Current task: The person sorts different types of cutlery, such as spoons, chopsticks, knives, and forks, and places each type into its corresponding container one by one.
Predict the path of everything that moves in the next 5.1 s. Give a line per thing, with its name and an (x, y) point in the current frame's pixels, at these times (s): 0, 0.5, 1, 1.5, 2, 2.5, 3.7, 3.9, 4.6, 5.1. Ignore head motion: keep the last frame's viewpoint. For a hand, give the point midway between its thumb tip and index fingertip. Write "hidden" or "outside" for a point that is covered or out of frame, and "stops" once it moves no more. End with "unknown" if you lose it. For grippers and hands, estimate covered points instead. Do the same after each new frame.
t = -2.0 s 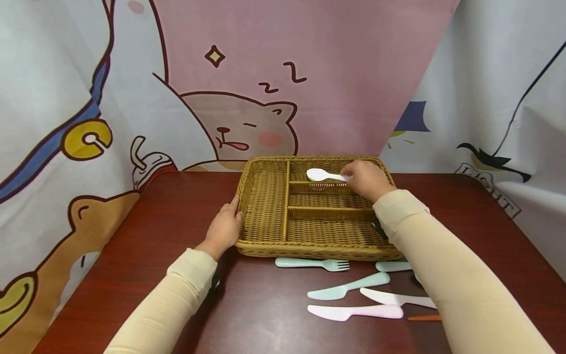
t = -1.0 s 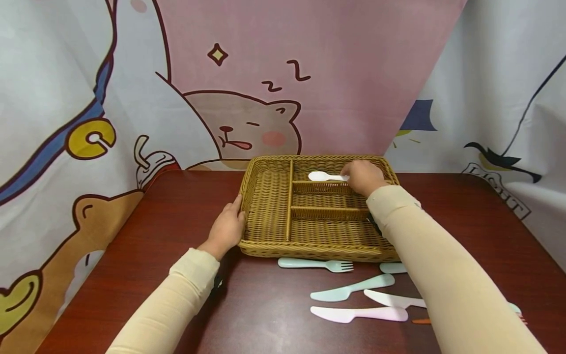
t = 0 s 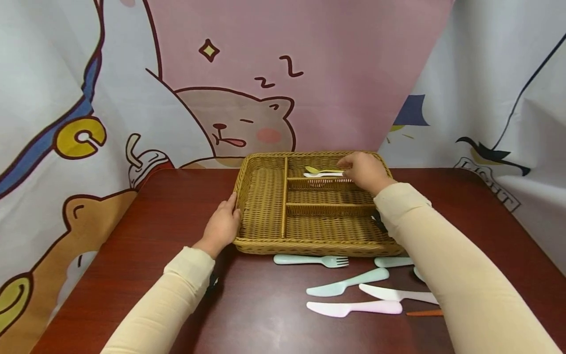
mint green plastic spoon: (420, 275) (420, 275) (420, 275) (420, 275) (420, 275) (420, 275) (420, 275) (420, 275) (470, 291) (472, 292)
right hand: (348, 170) (357, 168) (372, 179) (394, 195) (422, 210) (444, 228) (482, 271) (481, 280) (480, 290) (480, 294)

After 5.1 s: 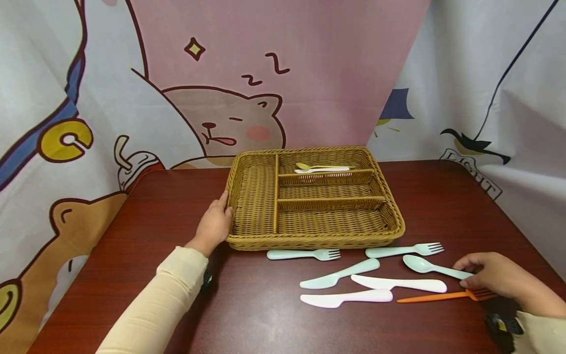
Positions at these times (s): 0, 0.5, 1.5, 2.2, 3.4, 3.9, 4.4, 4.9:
mint green plastic spoon: (443, 270) (442, 269) (446, 250) (426, 216) (366, 171) (344, 164) (330, 164) (325, 164)
right hand: (466, 279) (465, 278) (469, 260) (446, 225) (386, 177) (365, 169) (352, 166) (346, 165)

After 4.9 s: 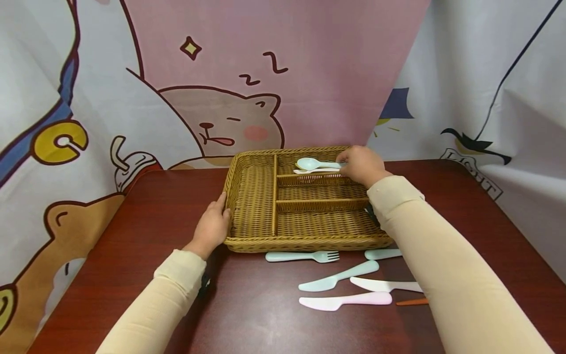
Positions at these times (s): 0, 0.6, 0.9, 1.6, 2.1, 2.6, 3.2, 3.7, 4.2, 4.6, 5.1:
right hand: (346, 166) (344, 167) (343, 167) (340, 170) (341, 167) (342, 162) (349, 158) (357, 166) (361, 181) (362, 198) (354, 221)

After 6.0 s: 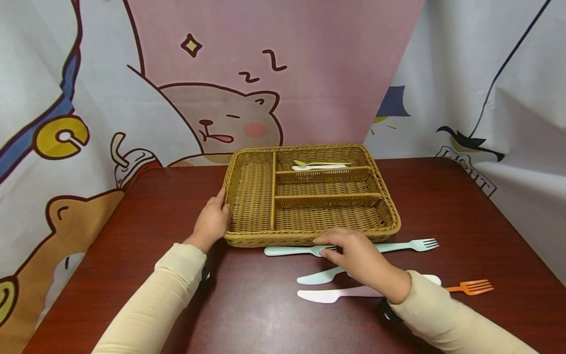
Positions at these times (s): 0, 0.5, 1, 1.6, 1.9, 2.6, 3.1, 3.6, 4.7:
mint green plastic fork: (301, 251) (301, 251) (299, 251) (298, 256) (298, 256) (299, 259) (302, 260) (306, 246) (322, 214)
right hand: (324, 248) (312, 260) (309, 262) (307, 262) (307, 261) (308, 259) (311, 260) (315, 247) (330, 216)

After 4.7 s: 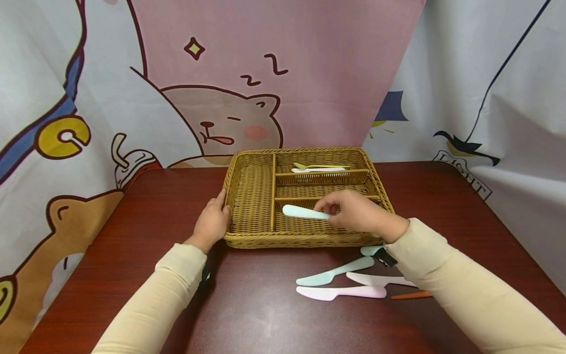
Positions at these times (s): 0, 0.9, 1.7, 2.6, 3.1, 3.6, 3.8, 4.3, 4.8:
mint green plastic fork: (321, 215) (329, 220) (333, 229) stops
right hand: (329, 218) (337, 221) (342, 225) (350, 213) (367, 214) (385, 220) (391, 224) (404, 231) (412, 239)

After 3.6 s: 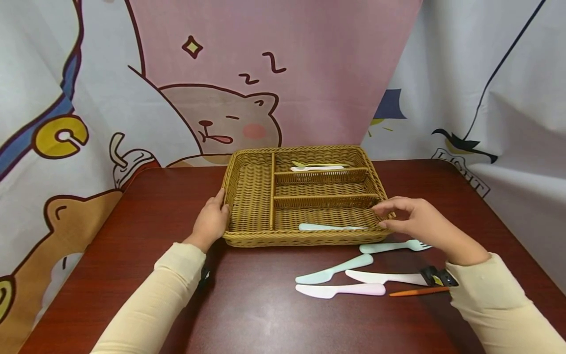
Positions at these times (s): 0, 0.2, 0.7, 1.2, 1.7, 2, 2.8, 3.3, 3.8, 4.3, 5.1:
mint green plastic fork: (397, 246) (397, 246) (397, 246) (397, 246) (398, 246) (398, 246) (399, 245) (402, 245) (409, 248) (412, 245) (400, 221)
right hand: (384, 218) (390, 222) (402, 229) (410, 236) (407, 241) (405, 244) (403, 250) (407, 251) (411, 252) (412, 250) (404, 224)

